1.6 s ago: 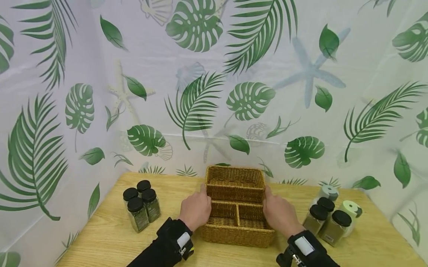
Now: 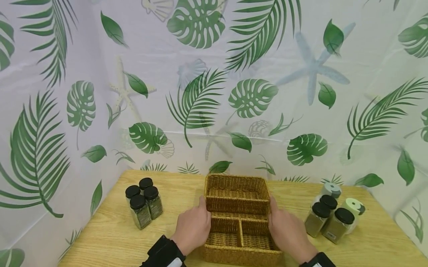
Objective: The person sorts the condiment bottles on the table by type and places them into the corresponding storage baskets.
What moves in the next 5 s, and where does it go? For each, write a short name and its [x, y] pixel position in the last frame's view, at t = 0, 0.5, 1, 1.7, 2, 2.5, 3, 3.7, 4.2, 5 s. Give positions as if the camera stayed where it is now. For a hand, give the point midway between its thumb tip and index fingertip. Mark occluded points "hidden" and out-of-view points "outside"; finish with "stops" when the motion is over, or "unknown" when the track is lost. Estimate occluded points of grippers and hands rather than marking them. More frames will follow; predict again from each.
wicker divided basket: [240, 219] [239, 224] [239, 227] stops
white shaker with blue lid: [328, 193] [328, 193] [328, 193] [328, 193] [328, 193] [328, 193] [328, 193] [328, 193] [328, 193] [307, 198]
left hand: [215, 197] [214, 202] [213, 205] [201, 197] [205, 201] [212, 207] stops
right hand: [271, 199] [272, 205] [272, 209] [272, 208] [272, 208] [272, 208] [273, 206] [315, 174] [320, 182] [319, 180]

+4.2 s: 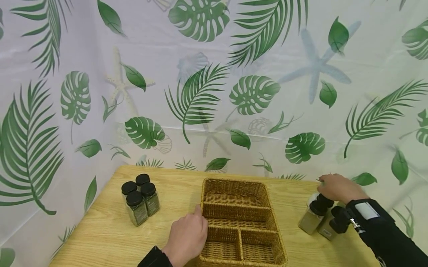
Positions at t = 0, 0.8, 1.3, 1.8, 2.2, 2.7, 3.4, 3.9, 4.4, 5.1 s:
white shaker with blue lid: [315, 196] [312, 199] [307, 179] [285, 174] [268, 180] [255, 193] [249, 196] stops
right hand: [317, 180] [316, 179] [306, 161] [284, 157] [268, 162] [255, 174] [250, 182] [250, 182] [253, 178] [302, 174]

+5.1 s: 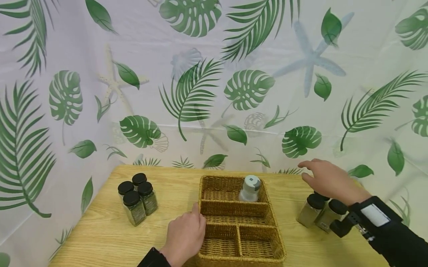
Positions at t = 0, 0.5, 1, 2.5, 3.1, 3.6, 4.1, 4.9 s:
white shaker with yellow-green lid: hidden hidden [343, 198] [335, 173] [314, 164] [279, 164] [247, 169] [224, 183]
right hand: [299, 168] [328, 179] [337, 189] [336, 161] [313, 151] [281, 150] [250, 156] [228, 170]

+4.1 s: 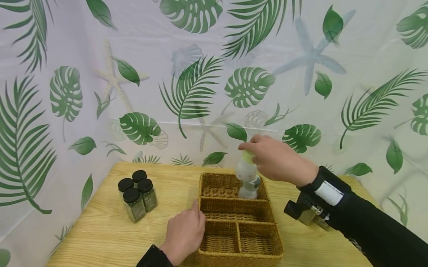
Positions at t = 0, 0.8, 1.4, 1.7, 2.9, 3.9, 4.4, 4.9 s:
white shaker with yellow-green lid: [247, 166] [224, 180] [219, 185] stops
black-lidded jar of tan spice: [307, 215] [307, 215] [307, 215] [307, 215] [307, 215] [307, 215] [307, 215] [311, 206]
right hand: [251, 153] [228, 167] [223, 174] [222, 174] [255, 163] [294, 173] [302, 186] [306, 193]

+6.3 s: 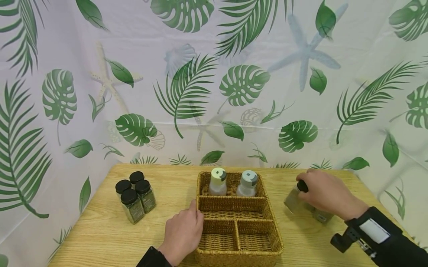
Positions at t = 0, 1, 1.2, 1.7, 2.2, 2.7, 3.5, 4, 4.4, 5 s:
black-lidded jar of tan spice: [296, 197] [272, 187] [261, 188] [238, 197] [225, 203] [215, 206] [210, 206] stops
right hand: [297, 183] [274, 173] [264, 174] [241, 184] [229, 190] [219, 196] [215, 197] [213, 197] [220, 190] [259, 181]

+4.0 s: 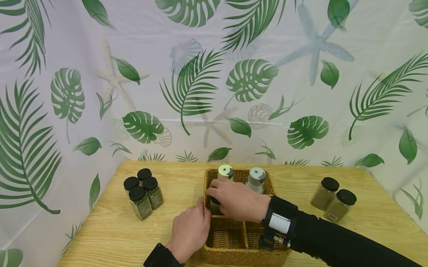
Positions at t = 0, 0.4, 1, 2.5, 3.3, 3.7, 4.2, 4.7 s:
black-lidded jar of brown spice: [324, 194] [324, 194] [324, 194] [322, 195] [319, 193] [316, 190] [312, 186] [301, 187]
right hand: [220, 194] [228, 188] [267, 179] [320, 181] [317, 180] [315, 177] [310, 173] [299, 175]

